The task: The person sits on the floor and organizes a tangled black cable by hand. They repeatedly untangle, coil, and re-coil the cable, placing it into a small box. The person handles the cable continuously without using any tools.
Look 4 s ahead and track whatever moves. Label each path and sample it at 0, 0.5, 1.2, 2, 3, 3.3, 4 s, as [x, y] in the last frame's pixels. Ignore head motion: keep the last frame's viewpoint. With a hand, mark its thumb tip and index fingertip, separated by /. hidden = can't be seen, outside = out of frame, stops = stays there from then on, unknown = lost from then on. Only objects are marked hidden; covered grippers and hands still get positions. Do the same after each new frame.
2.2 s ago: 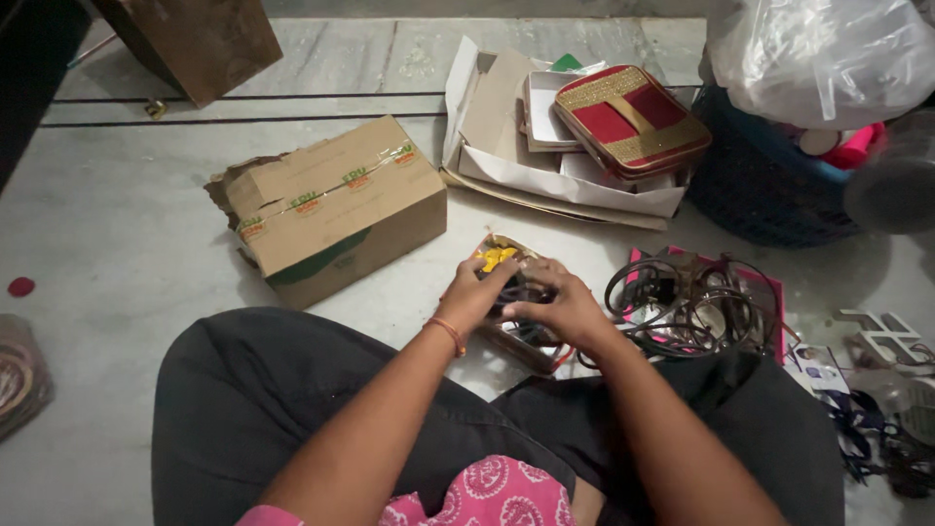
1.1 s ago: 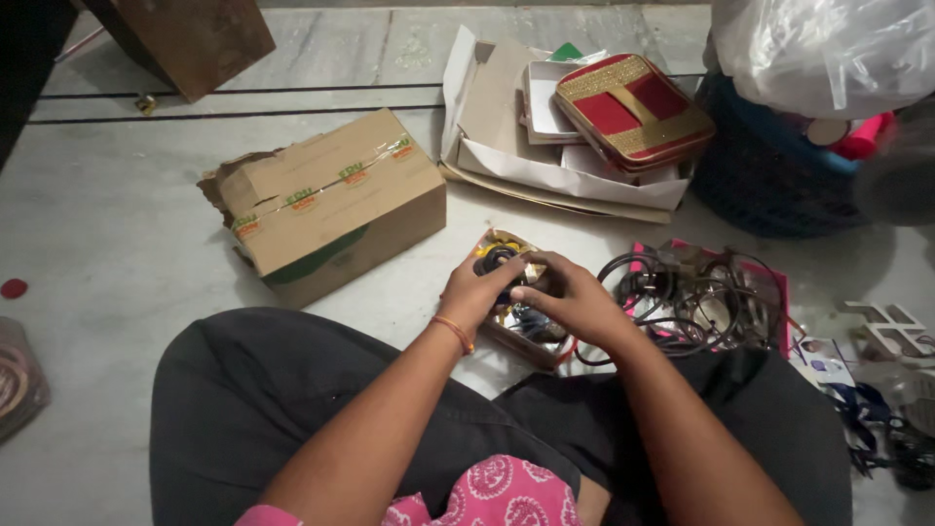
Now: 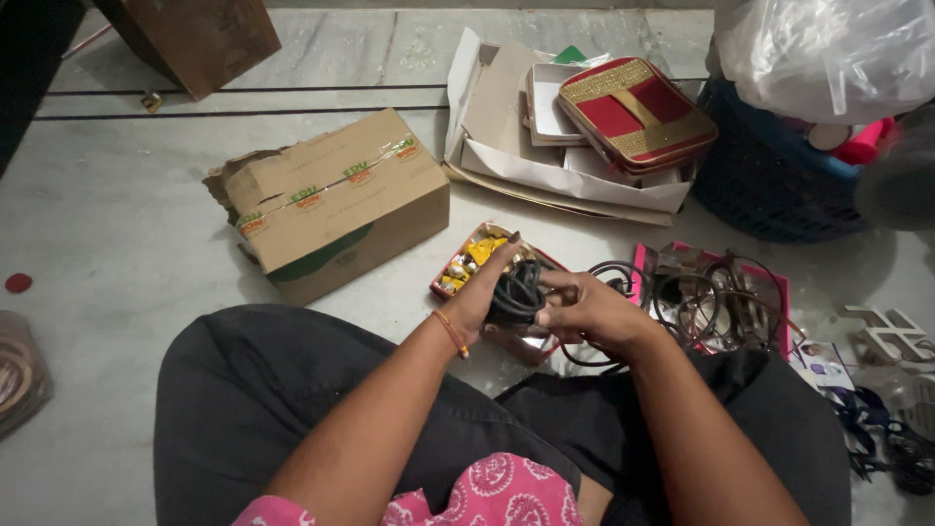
black cable: [519, 292] [520, 287] [538, 283] [542, 292] [522, 266] [527, 265] [529, 282]
left hand: [511, 242]/[544, 269] [487, 236]/[533, 262] [536, 321]/[547, 241] [561, 316]/[547, 273] [500, 235]/[523, 256] [514, 232]/[519, 263] [539, 251]/[526, 272]
right hand: [538, 322]/[515, 289] [534, 316]/[523, 284] [539, 283]/[538, 276] [566, 301]/[564, 296] [512, 289]/[532, 249] [521, 291]/[533, 242] [519, 323]/[531, 254]

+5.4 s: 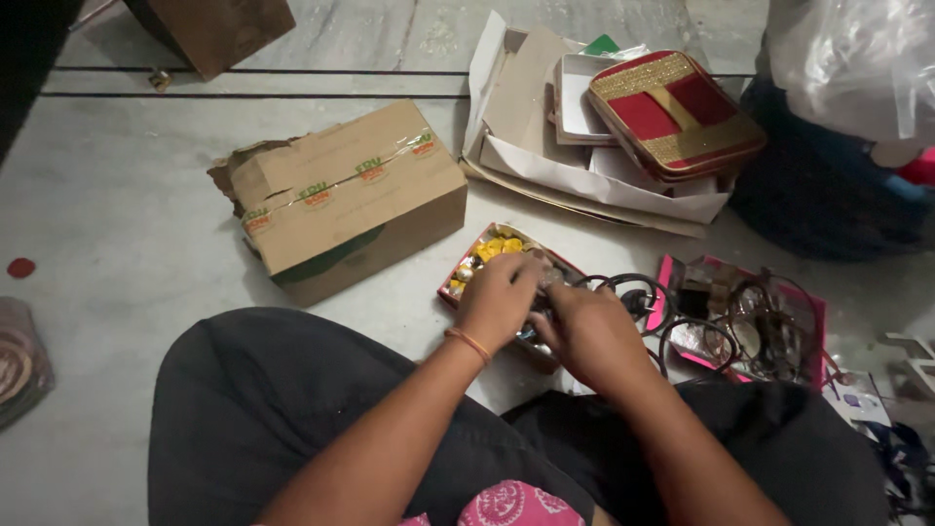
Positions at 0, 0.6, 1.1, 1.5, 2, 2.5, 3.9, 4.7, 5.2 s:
black cable: [538, 297] [526, 288] [500, 280] [501, 283] [530, 288] [548, 280] [541, 284] [522, 260] [534, 268]
left hand: [535, 265]/[541, 265] [530, 251]/[526, 264] [455, 228]/[500, 249] [458, 230]/[503, 251] [500, 229]/[558, 239] [547, 276]/[558, 242] [568, 309]/[561, 255] [543, 271]/[532, 220] [562, 274]/[551, 231]
right hand: [535, 321]/[551, 305] [558, 319]/[578, 303] [538, 283]/[551, 325] [535, 285]/[528, 320] [564, 288]/[527, 310] [551, 279]/[538, 284] [569, 292]/[556, 293] [576, 259]/[536, 299] [584, 268]/[539, 288]

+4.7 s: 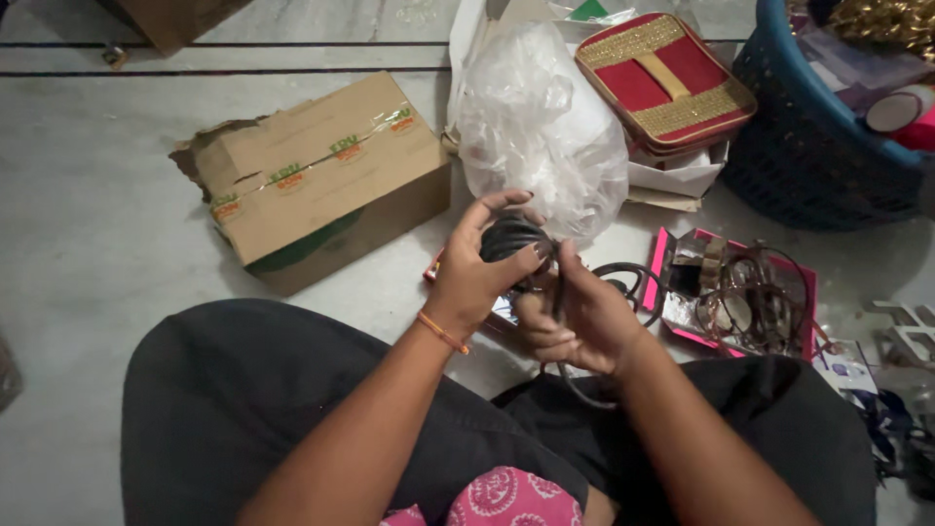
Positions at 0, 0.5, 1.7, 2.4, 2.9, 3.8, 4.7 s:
black cable: [516, 244] [528, 252] [551, 280] [537, 254] [549, 260] [553, 274] [544, 254]
left hand: [538, 255]/[525, 201] [558, 257]/[545, 212] [565, 316]/[544, 259] [573, 263]/[533, 230] [577, 281]/[556, 219] [551, 305]/[549, 215] [538, 234]/[534, 227]
right hand: [571, 242]/[531, 284] [580, 251]/[534, 273] [540, 279]/[555, 277] [577, 239]/[569, 279] [597, 234]/[530, 272] [539, 282]/[540, 276] [534, 282]/[565, 269]

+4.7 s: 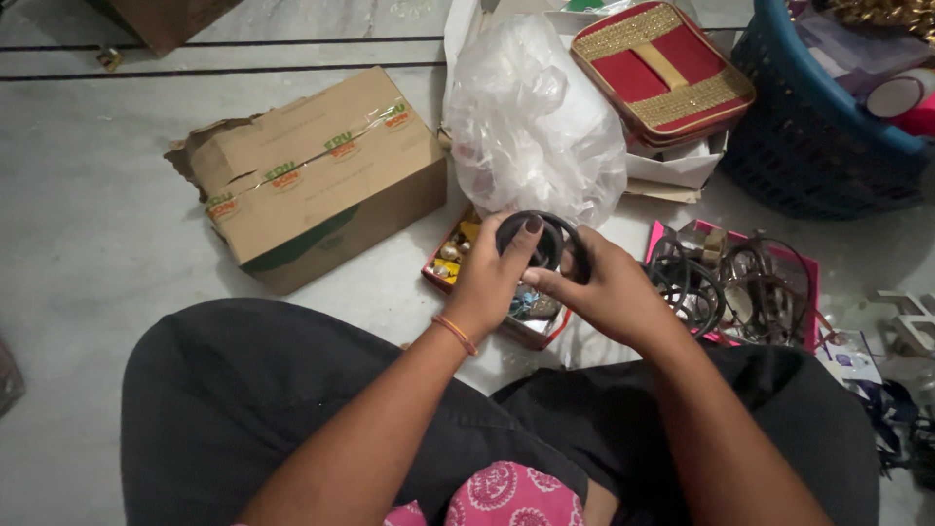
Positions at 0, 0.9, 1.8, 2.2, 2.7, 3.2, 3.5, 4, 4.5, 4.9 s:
black cable: [541, 248] [537, 248] [554, 275] [532, 307] [522, 254] [498, 236] [536, 243] [529, 238] [533, 233] [510, 302]
left hand: [534, 228]/[530, 221] [525, 234]/[526, 231] [548, 275]/[543, 253] [542, 350]/[519, 234] [534, 273]/[530, 236] [485, 226]/[494, 218] [526, 231]/[537, 223] [509, 223]/[518, 220] [532, 230]/[521, 216] [528, 333]/[527, 278]
right hand: [531, 277]/[562, 263] [528, 285]/[562, 227] [543, 320]/[568, 244] [542, 348]/[524, 275] [570, 263]/[586, 234] [496, 288]/[538, 226] [522, 286]/[560, 216] [522, 280]/[564, 219] [544, 270]/[562, 211] [551, 319]/[518, 273]

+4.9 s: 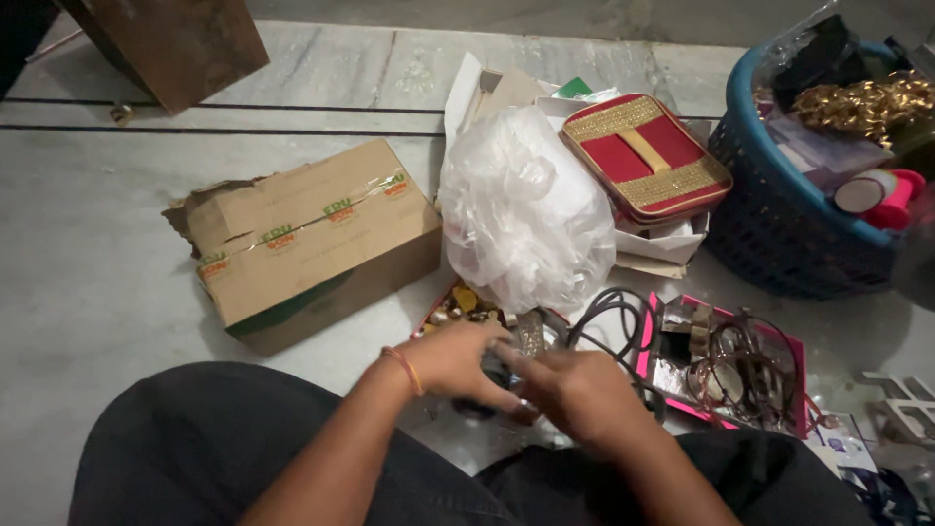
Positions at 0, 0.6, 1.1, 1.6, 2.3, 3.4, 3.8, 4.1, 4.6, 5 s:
black cable: [494, 377] [498, 329] [510, 335] [508, 339] [510, 350] [484, 338] [479, 334] [483, 338] [522, 325] [499, 320]
left hand: [512, 413]/[512, 351] [518, 293]/[502, 283] [493, 285]/[494, 286] [499, 294]/[504, 284] [526, 328]/[515, 325] [454, 284]/[489, 307] [443, 281]/[489, 307] [445, 278]/[492, 306] [511, 300]/[501, 298] [504, 307]/[489, 298]
right hand: [535, 395]/[503, 347] [528, 344]/[539, 335] [487, 369]/[526, 315] [490, 378]/[496, 326] [494, 395]/[509, 348] [514, 325]/[514, 359] [516, 333]/[472, 365] [511, 349]/[489, 341] [513, 341]/[522, 323] [514, 411]/[527, 331]

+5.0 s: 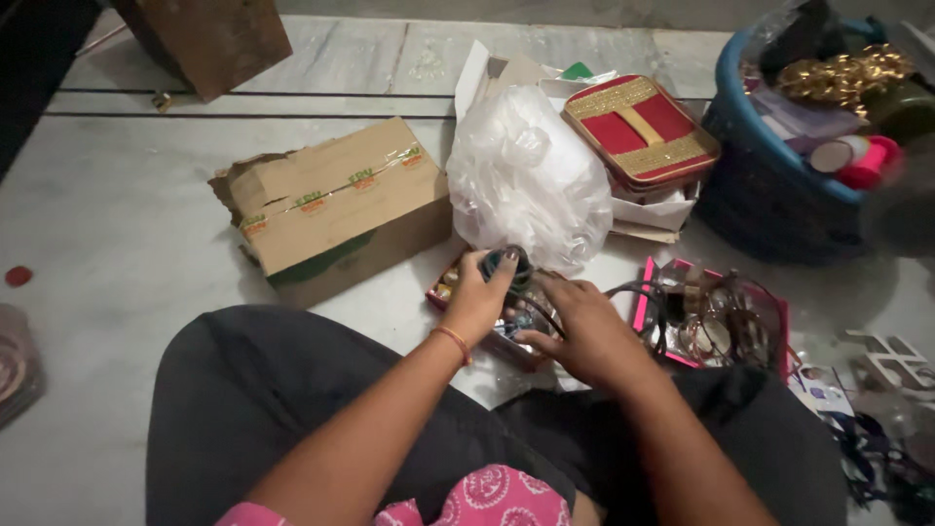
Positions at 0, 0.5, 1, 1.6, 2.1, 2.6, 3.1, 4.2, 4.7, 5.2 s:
black cable: [508, 272] [432, 238] [375, 229] [479, 267] [498, 289] [534, 340] [540, 310] [533, 305] [533, 303] [509, 281]
left hand: [513, 262]/[499, 258] [424, 219]/[424, 221] [356, 206]/[375, 214] [466, 246]/[477, 254] [486, 250]/[513, 271] [540, 318]/[535, 316] [549, 320]/[526, 299] [537, 298]/[524, 289] [529, 280]/[516, 282] [481, 250]/[504, 259]
right hand: [521, 343]/[533, 278] [659, 326]/[664, 319] [846, 321]/[869, 316] [524, 338]/[518, 309] [541, 327]/[543, 343] [544, 344]/[541, 329] [558, 304]/[561, 291] [565, 303]/[566, 298] [561, 303]/[565, 299] [511, 315]/[496, 344]

